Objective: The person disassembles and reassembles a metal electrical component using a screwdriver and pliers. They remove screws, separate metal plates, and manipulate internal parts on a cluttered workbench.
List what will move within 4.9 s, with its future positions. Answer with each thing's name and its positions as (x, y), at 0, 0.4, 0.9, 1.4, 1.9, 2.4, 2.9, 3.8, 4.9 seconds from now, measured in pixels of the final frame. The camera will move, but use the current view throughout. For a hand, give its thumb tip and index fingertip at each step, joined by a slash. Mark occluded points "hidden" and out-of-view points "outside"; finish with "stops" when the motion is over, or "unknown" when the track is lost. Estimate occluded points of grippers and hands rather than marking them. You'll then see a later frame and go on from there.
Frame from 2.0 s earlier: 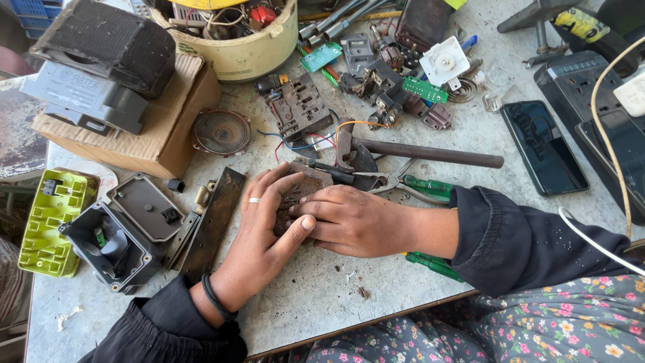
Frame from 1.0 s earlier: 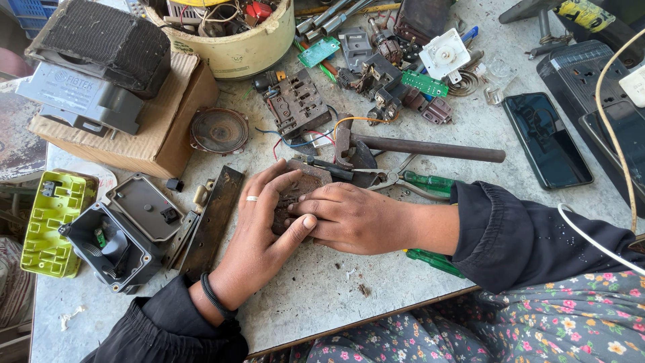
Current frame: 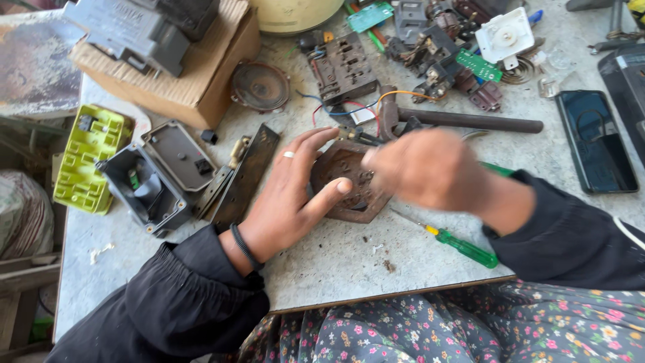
black and brass door bolt: (365, 138) (365, 138) (377, 146) (373, 146) (374, 171) (315, 132) (253, 124) (202, 134) hidden
left hand: (348, 186)/(333, 129) (353, 198)/(338, 138) (354, 194)/(342, 137) (341, 173)/(326, 122) (358, 204)/(346, 145) (315, 159)/(307, 119) (240, 123)/(259, 96) (222, 138)/(199, 118) (257, 154)/(226, 122)
right hand: (378, 182)/(372, 159) (439, 121)/(443, 108) (408, 159)/(402, 140) (385, 144)/(378, 137) (393, 160)/(396, 151) (391, 183)/(385, 160) (376, 191)/(365, 177) (370, 192)/(358, 178) (367, 199)/(357, 185)

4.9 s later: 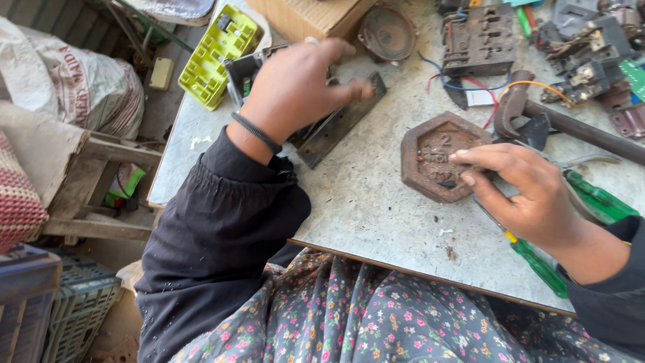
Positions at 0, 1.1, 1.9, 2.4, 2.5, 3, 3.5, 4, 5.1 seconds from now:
grey rectangular electrical switch block: (479, 40) (479, 40) (479, 40) (487, 31) (501, 10) (466, 42) (436, 97) (451, 105) (469, 121)
green-handled screwdriver with yellow collar: (522, 248) (522, 248) (522, 248) (522, 248) (522, 248) (522, 248) (522, 248) (517, 247) (540, 188)
left hand: (366, 94)/(345, 51) (362, 102)/(353, 38) (470, 81)/(478, 25) (479, 77)/outside (498, 62)/outside outside/(495, 13) (385, 65)/(445, 72) (434, 85)/(470, 66) (452, 174)/(485, 55)
right hand: (465, 176)/(464, 156) (462, 178)/(460, 156) (457, 186)/(451, 167) (457, 193)/(447, 176) (457, 194)/(447, 176) (466, 191)/(455, 173) (518, 237)/(527, 214) (519, 268)/(505, 242) (537, 203)/(511, 174)

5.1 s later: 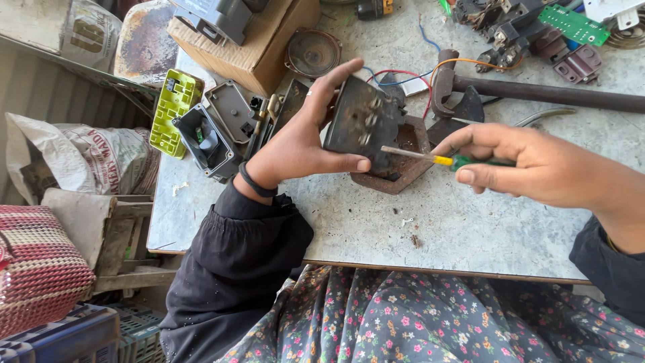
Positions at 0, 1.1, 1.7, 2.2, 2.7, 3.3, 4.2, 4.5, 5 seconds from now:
grey rectangular electrical switch block: (363, 121) (361, 132) (357, 131) (359, 134) (357, 136) (355, 136) (323, 145) stops
green-handled screwdriver with yellow collar: (459, 162) (432, 165) (425, 163) (430, 160) (455, 133) (401, 189) stops
brass tower bolt: hidden hidden hidden hidden hidden outside (427, 194) (284, 85) (224, 110)
left hand: (366, 169)/(356, 64) (371, 137)/(366, 79) (365, 163)/(360, 73) (369, 172)/(369, 77) (360, 186)/(372, 86) (366, 175)/(369, 86) (385, 211)/(402, 181) (287, 110)/(278, 87) (238, 110)/(227, 113)
right hand: (461, 177)/(441, 155) (434, 175)/(416, 161) (432, 171)/(412, 157) (435, 166)/(415, 153) (453, 148)/(460, 122) outside (479, 161)/(439, 190) (504, 126)/(446, 143) (485, 126)/(440, 142)

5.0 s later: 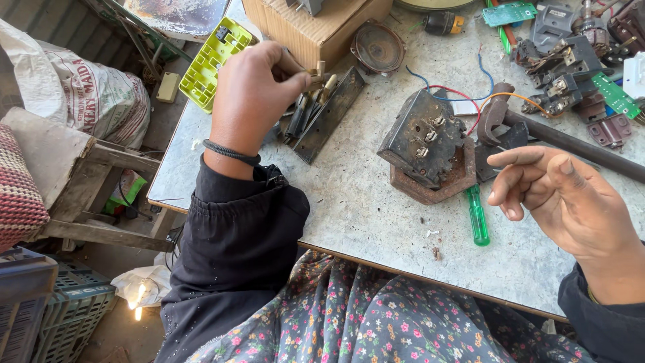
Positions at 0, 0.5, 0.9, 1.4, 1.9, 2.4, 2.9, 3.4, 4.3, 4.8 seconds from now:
grey rectangular electrical switch block: (423, 138) (423, 138) (453, 141) (445, 140) (436, 108) (441, 106) (445, 112) (450, 117) (450, 124) (445, 121)
green-handled screwdriver with yellow collar: (473, 194) (473, 194) (508, 195) (561, 192) (502, 195) (481, 197) (483, 197) (478, 201) (471, 206) (476, 211)
brass tower bolt: (297, 71) (310, 101) stops
left hand: (307, 75)/(295, 75) (378, 102)/(365, 61) (435, 157)/(437, 86) (417, 194)/(425, 85) (415, 155)/(408, 55) (434, 146)/(428, 61) (439, 166)/(441, 73) (435, 182)/(445, 81) (432, 174)/(439, 85) (443, 165)/(437, 106)
right hand: (563, 159)/(499, 163) (483, 210)/(503, 195) (495, 213)/(515, 204) (576, 210)/(561, 194) (496, 215)/(484, 191) (479, 210)/(457, 189) (481, 213)/(459, 191) (479, 213)/(453, 194) (473, 215)/(445, 196) (476, 224)/(452, 199)

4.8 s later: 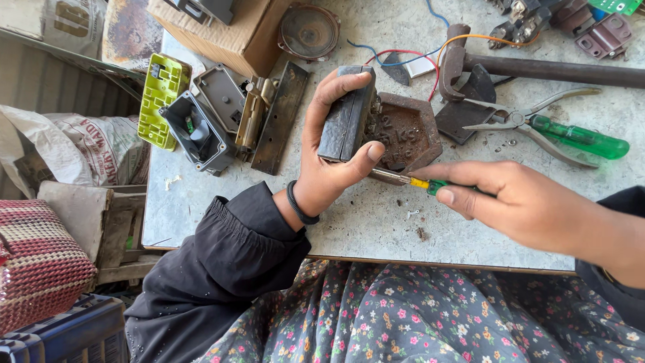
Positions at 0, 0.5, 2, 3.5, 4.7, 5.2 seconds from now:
grey rectangular electrical switch block: (348, 115) (368, 130) (413, 131) (400, 120) (405, 114) (405, 114)
green-handled screwdriver with yellow collar: (435, 187) (435, 189) (459, 175) stops
brass tower bolt: (253, 115) (253, 115) (253, 115) (253, 115) (250, 116) (241, 136)
left hand: (378, 152)/(359, 90) (381, 188)/(370, 77) (414, 179)/(406, 90) (350, 124)/(346, 103) (272, 101)/(255, 96) (255, 91)/(246, 96)
right hand: (443, 199)/(418, 175) (447, 198)/(416, 180) (441, 149)/(443, 83) (450, 141)/(457, 67) (455, 145)/(462, 71) (454, 146)/(462, 71)

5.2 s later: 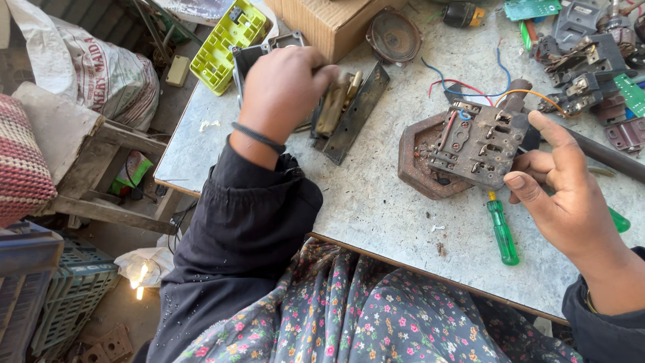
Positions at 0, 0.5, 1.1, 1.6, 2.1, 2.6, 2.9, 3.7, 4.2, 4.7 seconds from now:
bunch of small metal hinges: hidden hidden hidden outside (519, 163) (457, 183) (424, 147) (412, 163) (394, 195) (432, 220)
left hand: (339, 70)/(324, 72) (338, 97)/(304, 95) (361, 45)/(354, 26) (436, 88)/(449, 62) (470, 186)/(491, 120) (462, 188)/(493, 132) (437, 145)/(446, 121) (421, 176)/(436, 148) (406, 208)/(413, 190) (439, 238)/(438, 204)
right hand: (507, 181)/(534, 120) (556, 160)/(580, 98) outside outside (504, 196)/(525, 122) (443, 208)/(483, 143) (453, 200)/(486, 144) (466, 228)/(459, 194) (457, 223)/(456, 186) (447, 228)/(459, 194)

